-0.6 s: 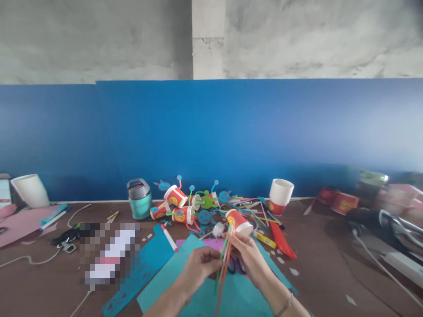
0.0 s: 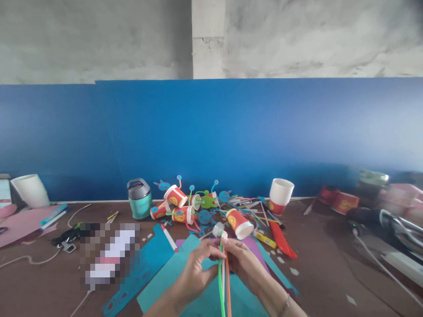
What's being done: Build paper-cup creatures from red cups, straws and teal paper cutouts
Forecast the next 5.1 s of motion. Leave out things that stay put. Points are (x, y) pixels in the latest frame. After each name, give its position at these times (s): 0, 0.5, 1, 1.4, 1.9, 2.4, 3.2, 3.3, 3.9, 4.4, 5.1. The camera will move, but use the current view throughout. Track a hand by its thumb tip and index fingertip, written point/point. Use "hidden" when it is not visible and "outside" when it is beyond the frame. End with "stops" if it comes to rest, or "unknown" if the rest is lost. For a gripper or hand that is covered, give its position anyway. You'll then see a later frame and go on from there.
red paper cup with yellow emblem: (239, 225) (239, 225) (239, 225) (239, 225) (239, 225) (239, 225) (239, 219) (230, 209) (206, 237) (207, 241) (208, 242)
bundle of green, orange and pink straws: (224, 269) (216, 253) (216, 249) (218, 254) (224, 258) (228, 254) (263, 239) (261, 236) (218, 223) (214, 224) (246, 215)
left hand: (226, 266)/(228, 259) (213, 241)/(217, 241) (214, 241)/(214, 246) (221, 252)/(217, 234) (223, 265)/(219, 238) (224, 242)/(218, 243) (236, 227)/(242, 210) (230, 221)/(231, 203) (209, 254)/(205, 227) (209, 258)/(208, 229) (210, 258)/(206, 230)
right hand: (222, 238)/(219, 248) (211, 261)/(207, 250) (227, 237)/(225, 234) (219, 241)/(220, 257) (211, 253)/(214, 264) (218, 243)/(220, 253) (257, 221)/(252, 223) (255, 221)/(249, 224) (220, 237)/(225, 243) (218, 239)/(221, 245) (235, 201)/(232, 207)

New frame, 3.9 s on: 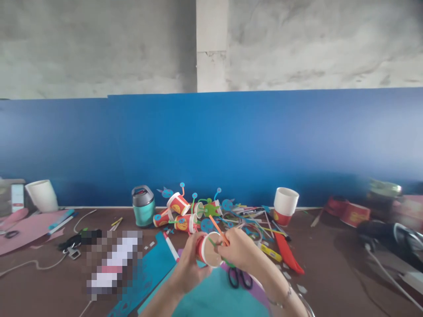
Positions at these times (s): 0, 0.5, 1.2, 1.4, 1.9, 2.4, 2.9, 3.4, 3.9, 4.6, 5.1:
red paper cup with yellow emblem: (208, 248) (209, 253) (210, 253) (207, 251) (203, 250) (203, 250) (200, 248) (199, 246) (201, 248) (204, 251) (204, 251)
bundle of green, orange and pink straws: (220, 233) (217, 235) (248, 226) (232, 228) (213, 239) (210, 243) (206, 248) (207, 244) (209, 244) (209, 250) (209, 251)
right hand: (222, 249)/(228, 256) (220, 250)/(223, 257) (237, 211)/(234, 217) (224, 220)/(221, 224) (207, 237)/(203, 241) (206, 242)/(198, 240) (203, 248)/(195, 248) (202, 246)/(196, 253) (207, 246)/(201, 251) (216, 253)/(211, 257) (214, 251)/(210, 258)

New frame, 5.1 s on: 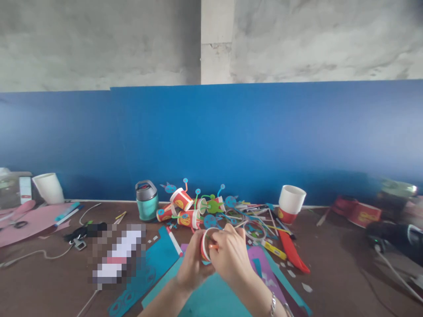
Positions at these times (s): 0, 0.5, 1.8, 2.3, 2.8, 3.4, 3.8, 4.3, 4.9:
red paper cup with yellow emblem: (208, 246) (207, 246) (209, 250) (209, 246) (208, 243) (207, 239) (203, 242) (200, 240) (208, 243)
bundle of green, orange and pink straws: (213, 247) (213, 248) (214, 248) (214, 244) (210, 240) (205, 236) (203, 240) (202, 232) (209, 233)
left hand: (220, 262)/(214, 234) (224, 264)/(216, 236) (225, 267)/(217, 242) unknown
right hand: (218, 247)/(214, 253) (219, 249)/(212, 252) (219, 246)/(212, 252) (219, 244)/(214, 251) (216, 233)/(214, 239) (218, 219)/(217, 226) (217, 223)/(217, 231) (217, 218)/(217, 228) (222, 221)/(216, 214)

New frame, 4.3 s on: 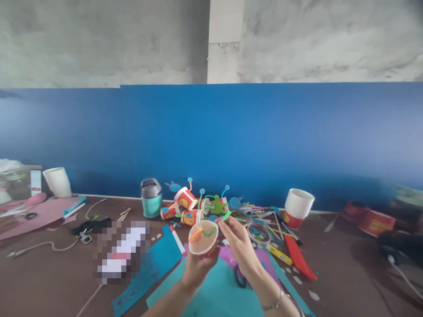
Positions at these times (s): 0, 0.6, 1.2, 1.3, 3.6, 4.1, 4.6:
red paper cup with yellow emblem: (204, 240) (212, 243) (213, 247) (214, 246) hidden hidden (218, 248)
bundle of green, orange and pink straws: (206, 232) (213, 234) (212, 232) (214, 239) hidden hidden (215, 240)
left hand: (220, 247)/(215, 229) (226, 257)/(219, 233) (226, 261)/(219, 234) (225, 262)/(219, 234) unknown
right hand: (223, 219)/(222, 229) (228, 223)/(222, 215) (213, 238)/(209, 251) (220, 243)/(221, 261) (208, 249)/(206, 258) (217, 228)/(212, 222) (225, 237)/(220, 241)

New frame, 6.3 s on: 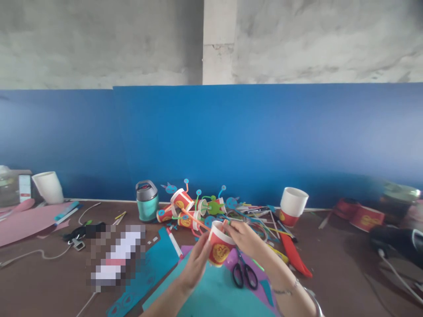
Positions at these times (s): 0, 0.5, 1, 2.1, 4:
red paper cup with yellow emblem: (220, 245) (225, 260) (227, 250) (218, 239) (226, 261)
bundle of green, orange and pink straws: (215, 229) (228, 229) (225, 219) (218, 218) (218, 228)
left hand: (213, 240)/(217, 232) (223, 231)/(217, 241) (224, 220)/(231, 219) (212, 212)/(222, 213) (220, 218)/(221, 224)
right hand: (222, 224)/(227, 239) (224, 232)/(233, 248) (225, 224)/(235, 234) (234, 206)/(233, 226) (222, 216)/(211, 225)

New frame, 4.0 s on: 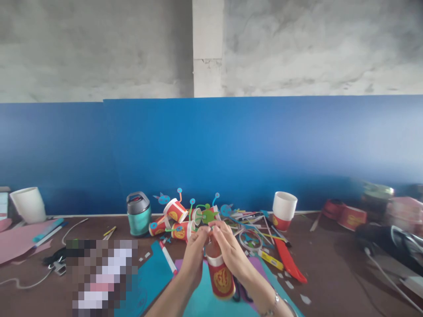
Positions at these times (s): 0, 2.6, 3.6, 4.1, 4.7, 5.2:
red paper cup with yellow emblem: (221, 273) (185, 243) (185, 243) (185, 243) hidden hidden
bundle of green, orange and pink straws: (211, 238) (187, 226) (187, 226) (187, 226) hidden hidden
black-handled scissors: (240, 291) (240, 291) (240, 291) (241, 271) (243, 253) (225, 263)
blue-teal paper strip with drawn shapes: (147, 280) (147, 280) (139, 297) (142, 257) (196, 248) (204, 265)
left hand: (213, 227)/(214, 234) (167, 251)/(162, 240) (153, 270)/(151, 252) (141, 229)/(138, 226) (187, 230)/(184, 227) (198, 240)/(195, 236)
right hand: (215, 225)/(205, 235) (218, 242)/(217, 248) unknown

